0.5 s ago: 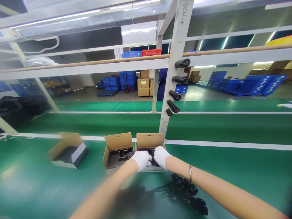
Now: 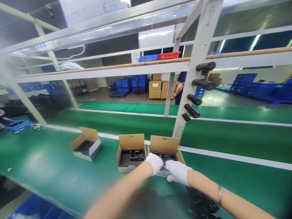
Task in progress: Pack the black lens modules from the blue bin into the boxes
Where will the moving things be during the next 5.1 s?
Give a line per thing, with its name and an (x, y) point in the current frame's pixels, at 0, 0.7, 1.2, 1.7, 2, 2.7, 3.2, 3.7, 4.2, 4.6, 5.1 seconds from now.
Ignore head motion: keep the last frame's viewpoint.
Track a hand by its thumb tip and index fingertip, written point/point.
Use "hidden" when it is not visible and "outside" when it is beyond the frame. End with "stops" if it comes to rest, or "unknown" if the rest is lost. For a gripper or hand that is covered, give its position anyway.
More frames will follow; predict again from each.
open cardboard box with black tray: (165, 156) (163, 158) (197, 157) (217, 157) stops
open cardboard box with black tray: (131, 154) (131, 154) (131, 154) (131, 154) (131, 154) (131, 154) (131, 154) (131, 154) (131, 154) (131, 154) (178, 151)
open cardboard box with black tray: (87, 145) (94, 150) (137, 145) (147, 146) stops
black lens module with cable: (165, 159) (240, 170) stops
black lens module with cable: hidden hidden (193, 189) (191, 181) (185, 155) (184, 153) (180, 152) (183, 153) (184, 155) (181, 158) (179, 157)
left hand: (163, 169)/(160, 167) (106, 156)/(107, 152) (152, 157)/(150, 152) (161, 180)/(163, 178) (162, 183)/(163, 195) (150, 175)/(156, 187) (156, 163)/(163, 163) (170, 152)/(176, 152) (184, 146)/(185, 154) (177, 165)/(174, 161) (178, 164)/(176, 161)
right hand: (169, 175)/(166, 168) (170, 175)/(166, 169) (201, 172)/(199, 168) (194, 188)/(191, 181) (187, 161)/(183, 150) (188, 155)/(186, 152) (184, 154)/(178, 150) (180, 155)/(174, 147) (189, 150)/(184, 147) (189, 163)/(187, 163) (185, 176)/(181, 165)

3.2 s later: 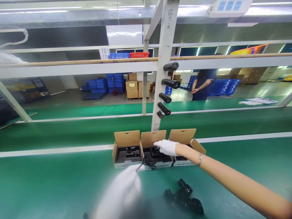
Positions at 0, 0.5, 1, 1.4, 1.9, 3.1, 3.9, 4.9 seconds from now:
open cardboard box with black tray: (155, 150) (155, 150) (155, 150) (155, 150) (156, 149) (172, 147) stops
black lens module with cable: (158, 150) (160, 153) (161, 152) (159, 154) (157, 153) (172, 152) stops
black lens module with cable: hidden hidden hidden hidden hidden hidden (163, 186) (162, 165)
left hand: (136, 171)/(143, 168) (149, 155)/(154, 153) (161, 144)/(163, 150) (158, 161)/(155, 159) (158, 161)/(156, 158) (138, 164)/(136, 156) (156, 173)/(166, 178) (144, 184)/(158, 202)
right hand: (162, 149)/(157, 146) (158, 155)/(153, 147) (166, 146)/(161, 144) (167, 156)/(165, 157) (165, 170)/(161, 160) (172, 184)/(173, 177) (163, 196)/(155, 177) (160, 174)/(155, 156)

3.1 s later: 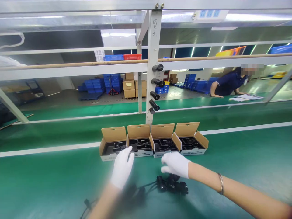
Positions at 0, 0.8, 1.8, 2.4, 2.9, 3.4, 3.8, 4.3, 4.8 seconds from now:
black lens module with cable: hidden (151, 166) (152, 152) (142, 140) (133, 142) (143, 138) (143, 145) stops
left hand: (132, 154)/(132, 148) (146, 157)/(154, 160) (137, 169)/(149, 184) (114, 178)/(119, 176) (120, 146)/(126, 146) (140, 131)/(144, 138) (142, 149)/(141, 147) (140, 150)/(139, 149) (132, 177)/(139, 173)
right hand: (163, 170)/(165, 165) (150, 174)/(145, 161) (149, 158)/(145, 144) (147, 140)/(145, 140) (135, 146)/(128, 137) (144, 133)/(140, 127) (146, 149)/(147, 147) (146, 150)/(143, 148) (163, 164)/(166, 161)

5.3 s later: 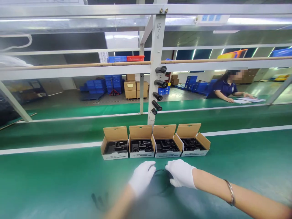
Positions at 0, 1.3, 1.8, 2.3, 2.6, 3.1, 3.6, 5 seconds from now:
black lens module with cable: (169, 173) (157, 157) (152, 157) (127, 134) (114, 129) (116, 140) (127, 143) (130, 150)
left hand: (153, 167)/(156, 164) (152, 157)/(153, 165) (149, 162)/(149, 170) (120, 159)/(136, 168) (90, 175)/(103, 173) (91, 172)/(102, 172) (96, 163)/(106, 168) (130, 157)/(128, 155)
right hand: (173, 181)/(171, 173) (158, 165)/(154, 161) (158, 163)/(150, 148) (127, 139)/(124, 130) (120, 133)/(120, 129) (125, 140)/(124, 140) (133, 145)/(132, 143) (137, 154)/(137, 154)

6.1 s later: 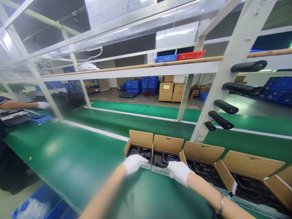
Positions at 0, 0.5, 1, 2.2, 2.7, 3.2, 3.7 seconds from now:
black lens module with cable: (219, 212) (219, 212) (220, 211) (161, 155) (183, 149) (159, 137) (145, 148)
left hand: (143, 162)/(147, 161) (154, 176)/(157, 170) (158, 169)/(161, 166) (159, 197)/(162, 196) (144, 196)/(148, 183) (151, 196)/(150, 185) (110, 169)/(112, 170)
right hand: (174, 175)/(171, 170) (207, 194)/(208, 197) (228, 216)/(223, 210) (158, 161)/(153, 150) (184, 157)/(181, 145) (159, 142)/(159, 132) (151, 148)/(149, 146)

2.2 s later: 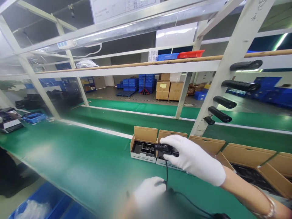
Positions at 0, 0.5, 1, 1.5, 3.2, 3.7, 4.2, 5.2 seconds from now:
black lens module with cable: (167, 149) (186, 143) (163, 132) (149, 143) hidden hidden (140, 144) (146, 141)
left hand: (166, 187)/(168, 187) (150, 188)/(153, 176) (157, 188)/(155, 178) (118, 164)/(120, 165) unknown
right hand: (166, 154)/(160, 144) (188, 149)/(184, 139) (165, 136)/(164, 128) (154, 144)/(152, 142) unknown

